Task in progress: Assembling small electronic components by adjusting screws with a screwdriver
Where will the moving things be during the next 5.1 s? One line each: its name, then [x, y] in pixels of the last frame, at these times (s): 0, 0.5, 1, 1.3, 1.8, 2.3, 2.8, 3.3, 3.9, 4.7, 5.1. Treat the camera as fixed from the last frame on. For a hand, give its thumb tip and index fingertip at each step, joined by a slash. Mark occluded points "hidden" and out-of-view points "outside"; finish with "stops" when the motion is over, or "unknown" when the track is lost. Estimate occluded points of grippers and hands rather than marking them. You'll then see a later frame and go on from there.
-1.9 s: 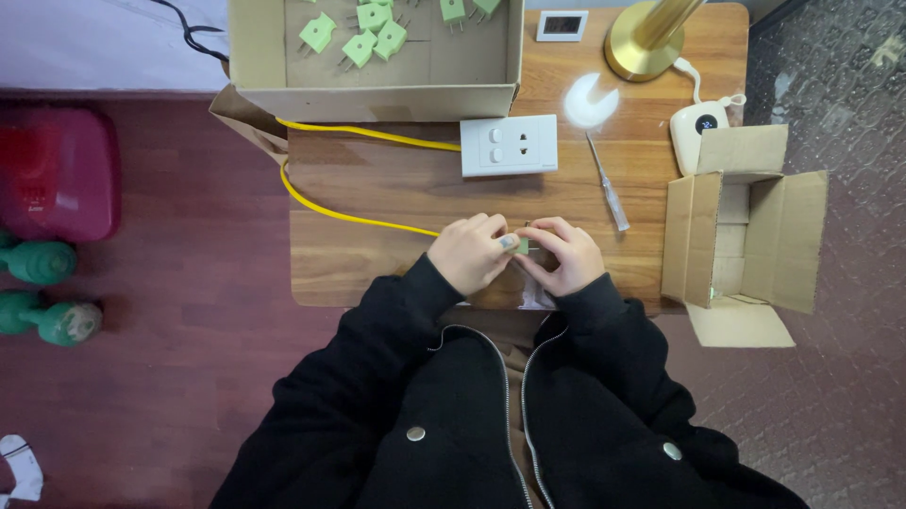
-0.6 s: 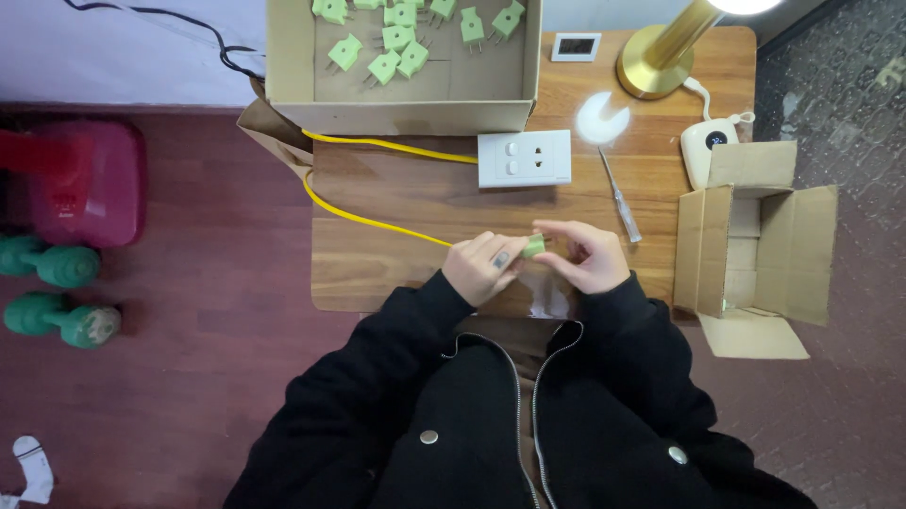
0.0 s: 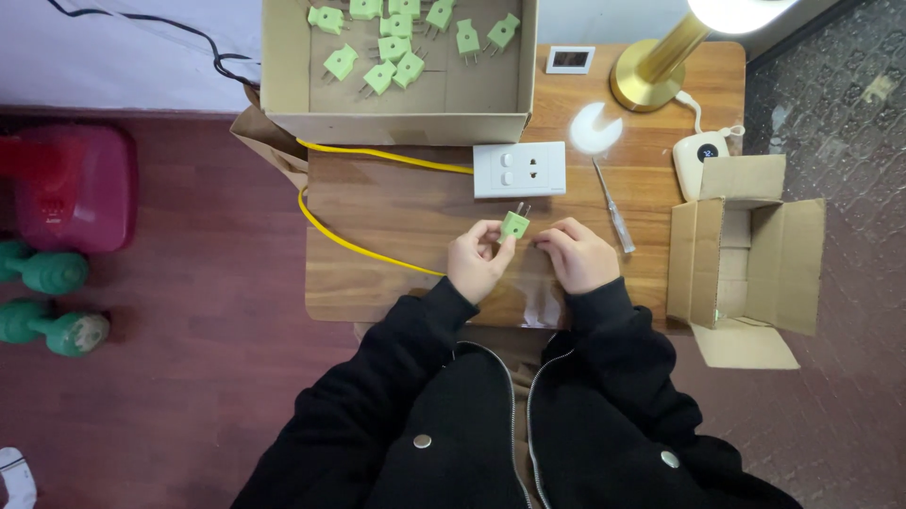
clear-handled screwdriver: [613, 209] [613, 209] [613, 209] [613, 209] [610, 206] [615, 213] [566, 268] [566, 263] stops
right hand: [540, 239]/[541, 242] [539, 239]/[542, 245] [528, 235]/[532, 238] [520, 234]/[531, 235] [594, 224]/[612, 212] [615, 224]/[629, 233] [581, 282]/[581, 273] [578, 277]/[577, 270] [573, 271]/[573, 265] [578, 268]/[570, 262] [572, 277]/[571, 265]

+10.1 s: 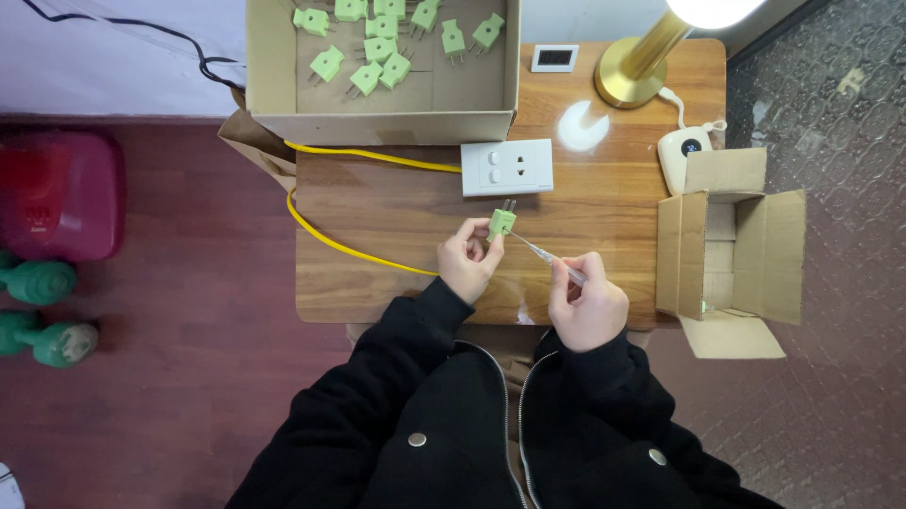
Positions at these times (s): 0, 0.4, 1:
clear-handled screwdriver: [551, 259] [556, 254] [604, 216]
right hand: [557, 263]/[567, 271] [561, 257]/[569, 260] [607, 231]/[615, 226]

